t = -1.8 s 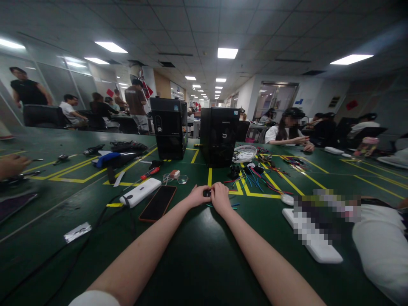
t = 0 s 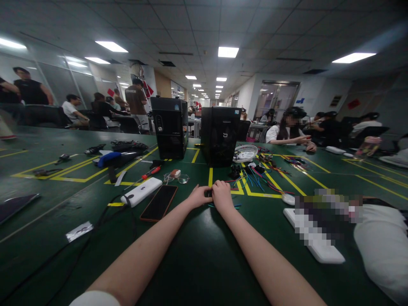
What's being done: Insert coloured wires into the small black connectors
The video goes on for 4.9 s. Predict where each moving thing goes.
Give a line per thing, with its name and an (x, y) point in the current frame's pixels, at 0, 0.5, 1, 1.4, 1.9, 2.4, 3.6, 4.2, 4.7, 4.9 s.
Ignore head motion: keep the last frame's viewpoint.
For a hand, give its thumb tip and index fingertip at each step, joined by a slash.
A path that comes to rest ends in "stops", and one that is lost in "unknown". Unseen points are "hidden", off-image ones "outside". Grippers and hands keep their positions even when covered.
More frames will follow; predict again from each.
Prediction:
small black connector with coloured wires: (208, 193) (209, 193) (209, 193) (208, 190) (211, 193) (213, 193) (264, 197) stops
left hand: (214, 199)/(214, 190) (214, 199)/(215, 192) (215, 200)/(215, 192) (213, 195)/(211, 187) (211, 191)/(211, 182) (209, 189)/(211, 182) (211, 191)/(212, 184) stops
right hand: (214, 189)/(212, 191) (214, 188)/(213, 191) (214, 188)/(213, 190) (214, 195)/(214, 195) (211, 208)/(213, 203) (218, 201)/(217, 199) (260, 198)/(269, 200) (270, 194)/(268, 191) stops

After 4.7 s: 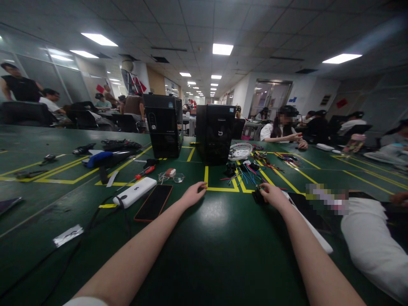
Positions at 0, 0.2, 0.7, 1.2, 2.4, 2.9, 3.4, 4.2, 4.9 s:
small black connector with coloured wires: (259, 196) (259, 196) (258, 195) (261, 197) (262, 197) (261, 197) (240, 195) (204, 193) (203, 197)
right hand: (261, 190)/(259, 187) (261, 191)/(259, 187) (260, 192)/(257, 192) (271, 191)/(267, 188) (272, 190)/(267, 189) (268, 196)/(263, 194) unknown

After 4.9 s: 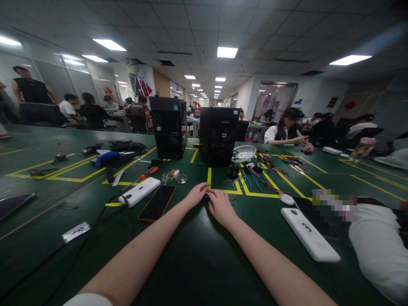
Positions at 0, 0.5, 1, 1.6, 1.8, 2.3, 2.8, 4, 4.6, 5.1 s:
left hand: (207, 188)/(212, 185) (205, 185)/(210, 181) (210, 190)/(212, 185) (212, 200)/(214, 193) (212, 200)/(214, 193) (209, 198)/(212, 190) (212, 199)/(213, 192) (212, 200)/(213, 193) (211, 197)/(211, 190) (214, 200)/(218, 190)
right hand: (210, 203)/(206, 192) (213, 200)/(208, 194) (213, 199)/(210, 192) (214, 196)/(212, 196) (214, 195)/(212, 196) (206, 206)/(206, 206) (220, 195)/(218, 193) (221, 191)/(221, 193) (207, 208)/(207, 206) (218, 195)/(216, 191)

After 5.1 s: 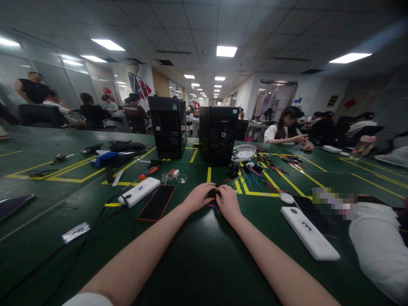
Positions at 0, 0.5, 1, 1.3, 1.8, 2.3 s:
left hand: (213, 199)/(217, 190) (211, 198)/(213, 188) (208, 195)/(209, 188) (209, 195)/(209, 188) (209, 196)/(209, 189) (212, 199)/(214, 189)
right hand: (218, 195)/(215, 191) (218, 193)/(217, 193) (208, 207)/(205, 200) (213, 207)/(212, 207) (215, 196)/(213, 195) (217, 199)/(216, 191)

